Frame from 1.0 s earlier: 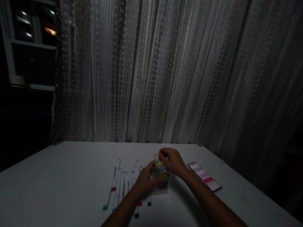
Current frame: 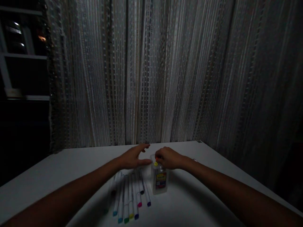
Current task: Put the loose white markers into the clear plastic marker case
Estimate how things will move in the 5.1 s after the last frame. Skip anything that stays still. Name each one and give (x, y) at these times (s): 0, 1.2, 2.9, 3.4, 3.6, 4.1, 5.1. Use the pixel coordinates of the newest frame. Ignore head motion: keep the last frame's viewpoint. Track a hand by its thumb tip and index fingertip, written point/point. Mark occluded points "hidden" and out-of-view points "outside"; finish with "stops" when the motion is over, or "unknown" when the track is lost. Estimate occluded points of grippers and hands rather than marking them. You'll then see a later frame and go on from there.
white marker with purple cap: (146, 191) (146, 191) (191, 196) (165, 160) (162, 163) hidden hidden
left hand: (150, 165)/(151, 147) (159, 173)/(155, 156) (159, 175)/(152, 156) (159, 176)/(152, 156) (159, 176)/(152, 156) (160, 177)/(153, 156) (160, 176)/(156, 162)
right hand: (159, 159)/(157, 162) (171, 173)/(165, 167) (215, 198)/(214, 192) (168, 148)/(166, 153) (163, 156)/(161, 160) (161, 163)/(158, 166) (158, 163)/(156, 165)

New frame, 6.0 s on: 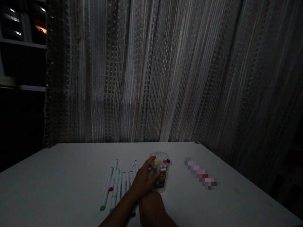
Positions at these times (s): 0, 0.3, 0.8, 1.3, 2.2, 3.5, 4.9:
white marker with black cap: (136, 166) (136, 166) hidden hidden (194, 189) (159, 163) (161, 161)
right hand: (140, 204)/(135, 194) (141, 203)/(137, 196) (141, 200)/(137, 194) (141, 203)/(137, 198) (221, 177)/(218, 176) (159, 154)/(159, 161) (163, 156)/(161, 158)

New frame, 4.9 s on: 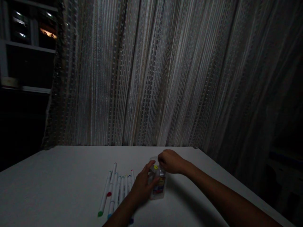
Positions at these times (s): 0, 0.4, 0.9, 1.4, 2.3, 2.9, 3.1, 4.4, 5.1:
white marker with black cap: (161, 166) (165, 162) (165, 163) (170, 154) (172, 152) (170, 159) (168, 168) stops
left hand: (158, 177)/(155, 161) (158, 178)/(155, 161) (158, 178)/(155, 161) (158, 179)/(154, 161) (158, 178)/(154, 162) (158, 178)/(154, 161) (158, 178)/(154, 161) (147, 170)/(147, 166) (157, 173)/(155, 157)
right hand: (163, 160)/(161, 162) (169, 155)/(165, 157) (166, 154)/(163, 158) (176, 142)/(172, 146) (180, 136)/(177, 142) (172, 147)/(170, 151) (170, 158)/(166, 161) (134, 214)/(131, 205) (139, 212)/(135, 204)

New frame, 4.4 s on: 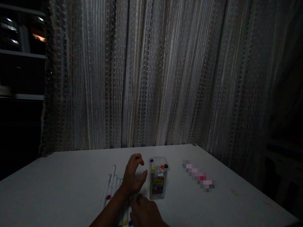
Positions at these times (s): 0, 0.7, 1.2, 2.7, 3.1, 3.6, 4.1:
white marker with pink cap: hidden hidden (182, 189) (155, 164) stops
white marker with dark blue cap: (130, 222) (130, 222) (130, 222) (130, 222) (146, 215) (168, 206) (195, 195)
left hand: (145, 171)/(144, 167) (155, 173)/(153, 157) (155, 177)/(155, 165) (155, 179)/(152, 160) (154, 177)/(152, 161) stops
right hand: (134, 216)/(131, 207) (139, 213)/(136, 205) (200, 177)/(196, 173) (159, 156)/(157, 161) outside/(129, 215) (141, 224)/(136, 211) (204, 203)/(200, 195)

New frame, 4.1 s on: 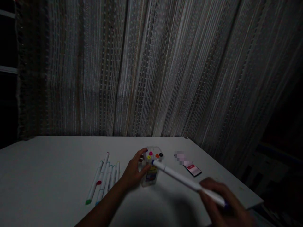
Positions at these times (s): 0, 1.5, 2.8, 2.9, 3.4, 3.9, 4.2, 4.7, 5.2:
white marker with dark blue cap: (189, 183) (149, 150) (159, 154) stops
white marker with yellow cap: (117, 173) (117, 173) (119, 178) (119, 177) (118, 167) (144, 189) (159, 171) (170, 146) (156, 150)
bunch of white markers with green, red and teal caps: (103, 180) (103, 180) (103, 180) (103, 180) (103, 180) (103, 180) (103, 180) (106, 179) (111, 176)
left hand: (149, 164)/(147, 150) (151, 170)/(146, 151) (119, 176)/(124, 164) (119, 174)/(124, 162) (125, 155)/(121, 149) (138, 175)/(132, 165) (134, 176)/(127, 161) (111, 180)/(110, 171) (117, 176)/(113, 174)
right hand: (198, 190)/(194, 183) (151, 148)/(153, 153) (153, 198)/(148, 197) (153, 199)/(147, 198) (150, 202)/(145, 199) (148, 205)/(146, 190) (179, 174)/(174, 169) (170, 137)/(169, 141) (154, 148)/(153, 148)

